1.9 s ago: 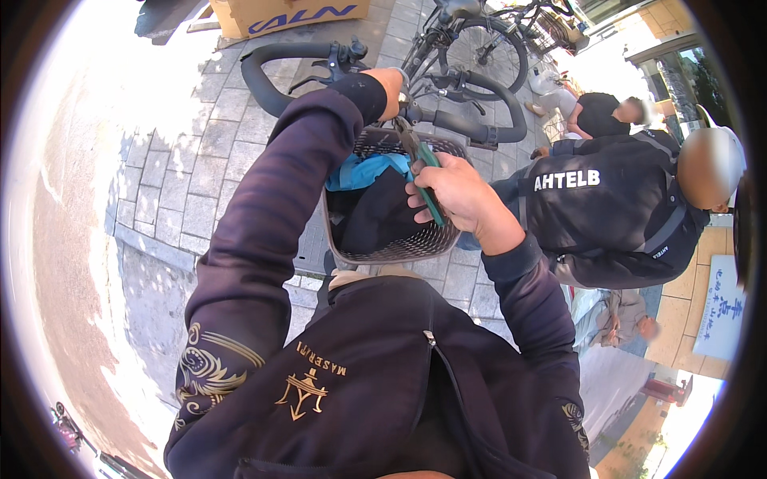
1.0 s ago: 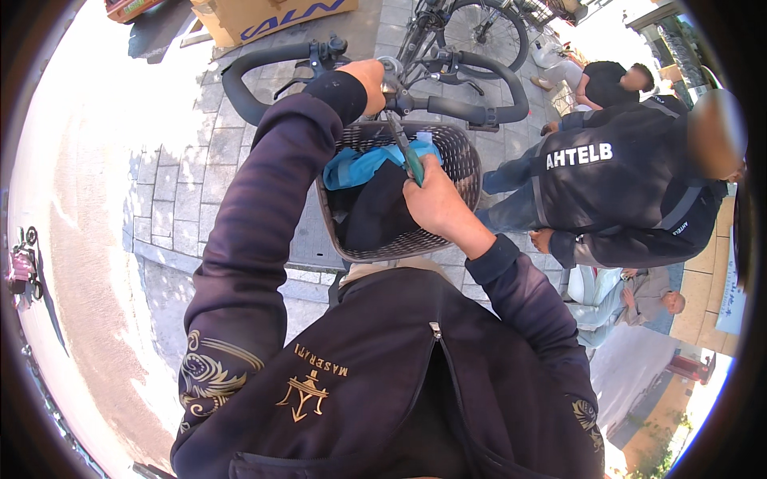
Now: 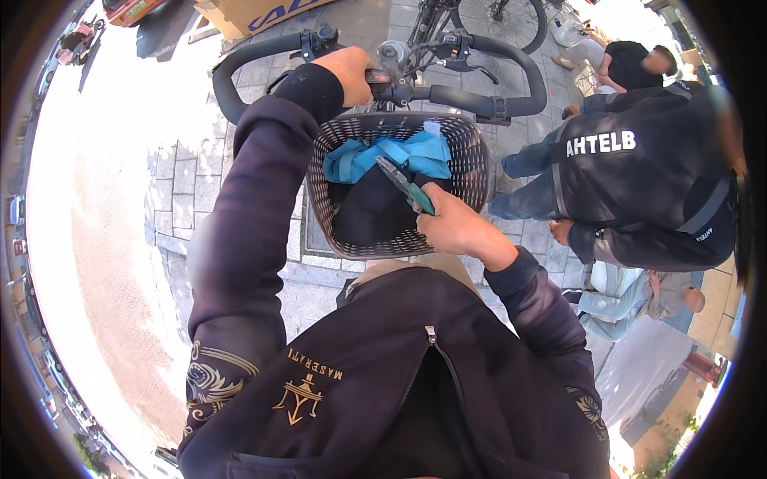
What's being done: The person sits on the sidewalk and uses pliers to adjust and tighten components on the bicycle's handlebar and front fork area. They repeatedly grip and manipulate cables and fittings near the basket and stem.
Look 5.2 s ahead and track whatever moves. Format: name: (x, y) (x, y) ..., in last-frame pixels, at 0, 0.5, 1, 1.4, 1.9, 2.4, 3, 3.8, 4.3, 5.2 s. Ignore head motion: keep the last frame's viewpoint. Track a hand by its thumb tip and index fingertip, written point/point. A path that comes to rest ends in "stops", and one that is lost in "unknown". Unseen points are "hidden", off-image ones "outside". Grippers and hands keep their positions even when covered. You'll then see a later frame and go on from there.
green-handled pliers: (406, 187) (385, 151) (373, 144) (369, 143) (366, 144) (363, 165) (378, 162) (388, 144) (389, 139) (377, 140)
left hand: (363, 94)/(362, 79) (351, 91)/(356, 73) (353, 88)/(355, 76) (357, 92)/(357, 76) (346, 89)/(353, 76) (351, 94)/(353, 81) (372, 88)/(364, 63) (360, 94)/(355, 71) (363, 96)/(359, 73) (363, 92)/(354, 81)
right hand: (421, 220)/(419, 211) (389, 185)/(388, 168) (372, 177)/(377, 158) (367, 173)/(371, 157) (366, 170)/(373, 158) (367, 195)/(374, 181) (382, 194)/(381, 183) (394, 181)/(398, 157) (395, 179)/(400, 158) (382, 181)/(390, 162)

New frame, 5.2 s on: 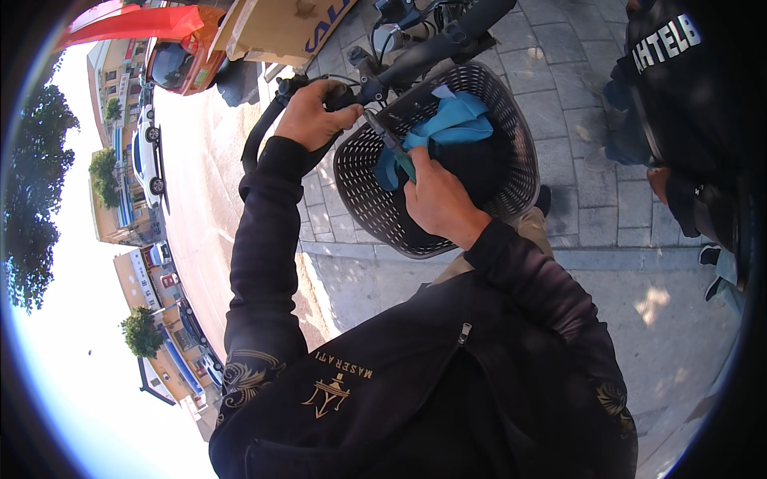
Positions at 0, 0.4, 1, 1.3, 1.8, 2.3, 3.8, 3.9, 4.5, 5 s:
green-handled pliers: (392, 144) (395, 140) (390, 150) (389, 142) (385, 142) (382, 146) (437, 159) (454, 169) (606, 287) (681, 287)
left hand: (354, 110)/(346, 102) (361, 108)/(348, 102) (346, 112)/(348, 100) (351, 109)/(354, 96) (349, 108)/(355, 96) (348, 109)/(353, 95) (337, 89)/(326, 61) (342, 90)/(332, 62) (332, 236)/(346, 162) (544, 229)/(538, 221)
right hand: (411, 182)/(415, 159) (413, 178)/(416, 157) (408, 183)/(409, 163) (404, 173)/(407, 155) (397, 173)/(403, 153) (393, 177)/(402, 161) (443, 195)/(447, 178) (459, 208)/(463, 192) (599, 310)/(602, 304) (673, 310)/(677, 302)

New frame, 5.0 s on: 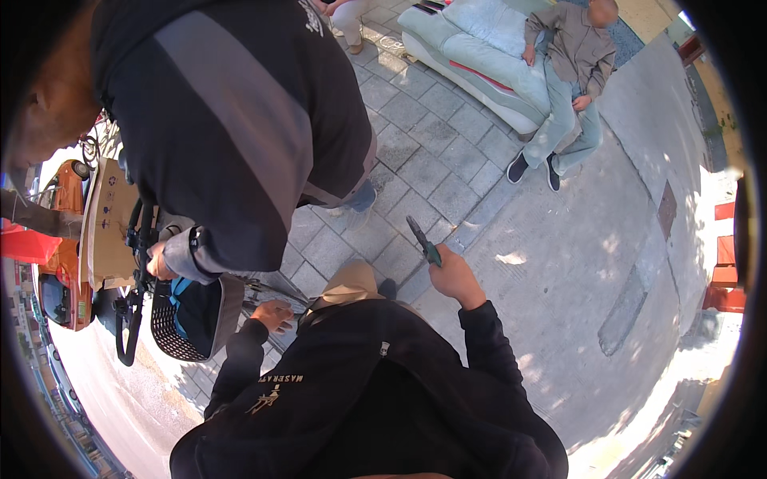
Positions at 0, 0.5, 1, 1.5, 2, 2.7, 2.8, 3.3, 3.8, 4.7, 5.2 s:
green-handled pliers: (424, 243) (447, 153) (474, 93) (399, 26) (353, 0) outside outside outside (220, 9) (192, 26) (172, 23)
left hand: (292, 312)/(292, 309) (352, 287)/(346, 290) (349, 148)/(344, 151) (351, 184)/(347, 191) (273, 83)/(272, 91) (298, 87)/(299, 99) (299, 82)/(299, 94) (250, 69)/(255, 75) (297, 34)/(303, 35) (237, 13)/(242, 15) (202, 15)/(206, 20)
right hand: (435, 263)/(436, 255) (461, 168)/(459, 165) (484, 102)/(481, 104) (414, 28)/(411, 30) outside/(360, 2) outside outside outside (221, 8)/(222, 9) (195, 19)/(195, 23) (176, 17)/(174, 22)

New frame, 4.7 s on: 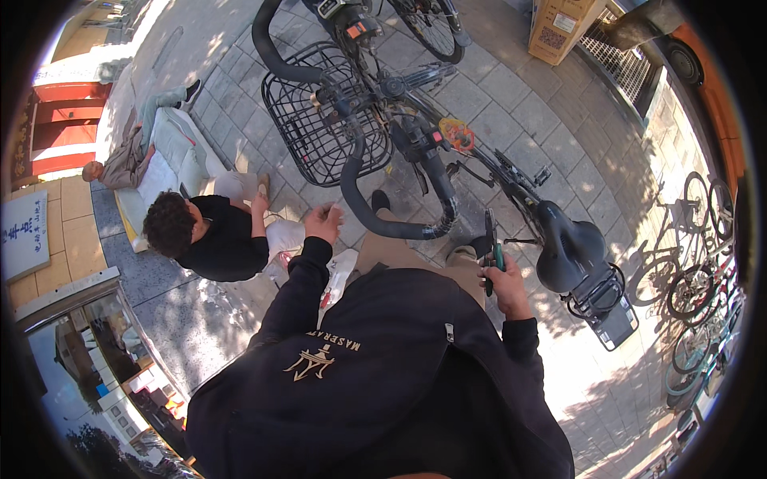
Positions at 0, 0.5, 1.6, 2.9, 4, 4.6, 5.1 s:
green-handled pliers: (494, 248) (503, 182) (411, 161) (408, 142) (418, 122) (406, 122) (407, 134)
left hand: (335, 204)/(336, 205) (348, 146)/(345, 136) (365, 135)/(387, 126) (366, 134)/(387, 125) (369, 131)/(384, 120) (364, 133)/(385, 122) (366, 133)/(387, 128)
right hand: (486, 268)/(487, 258) (496, 213)/(496, 189) (430, 171)/(419, 171) (432, 143)/(416, 152) (457, 127)/(430, 116) (452, 128)/(420, 111) (457, 149)/(429, 128)

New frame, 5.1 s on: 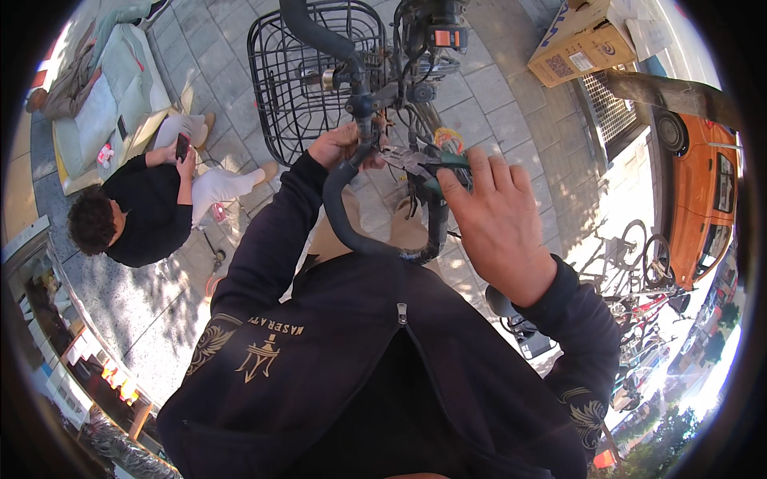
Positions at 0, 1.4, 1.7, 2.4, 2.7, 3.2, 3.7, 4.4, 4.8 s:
green-handled pliers: (425, 164) (433, 169) (431, 167) (425, 151) (413, 150) (411, 162) (433, 166) (452, 190) (441, 197)
left hand: (356, 120)/(380, 119) (372, 132)/(400, 134) (371, 132)/(399, 136) (374, 135)/(403, 132) (374, 131)/(405, 131) (380, 130)/(405, 135) (383, 129)/(403, 138) (385, 133)/(403, 143) (384, 133)/(398, 145)
right hand: (476, 203)/(454, 168) (462, 190)/(452, 188) (461, 183)/(451, 183) (461, 177)/(459, 165) (459, 183)/(445, 159) (450, 196)/(441, 172) (479, 197)/(467, 182) (465, 231)/(462, 216) (447, 232)/(441, 220)

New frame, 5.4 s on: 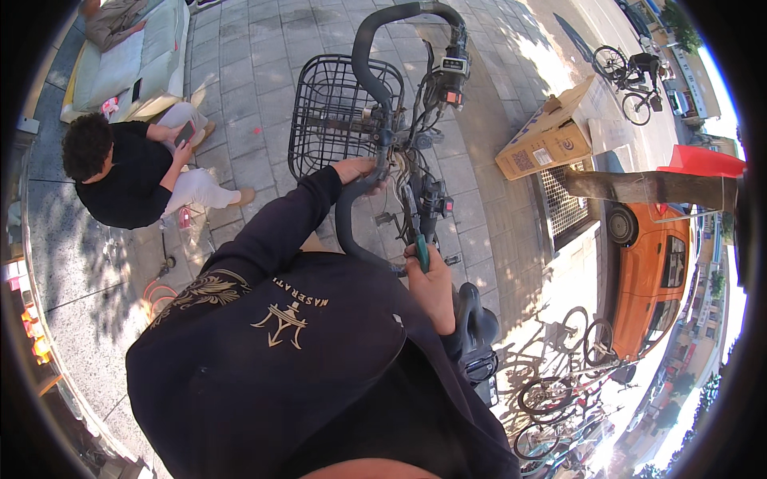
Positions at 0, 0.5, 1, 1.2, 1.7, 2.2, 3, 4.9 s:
green-handled pliers: (418, 236) (421, 231) (463, 246) (482, 272) (481, 295) (473, 253) (429, 156) (428, 119)
small black clip with cable tie: hidden (235, 127) (107, 49) hidden hidden hidden hidden hidden
left hand: (379, 158)/(381, 168) (223, 120)/(235, 121) (71, 66)/(105, 21) unknown
right hand: (412, 259)/(409, 252) (416, 254)/(413, 244) (445, 265)/(446, 259) (461, 284)/(462, 278) (461, 303)/(464, 298) (453, 270)/(455, 260) (442, 195)/(445, 167) (462, 127)/(454, 107)

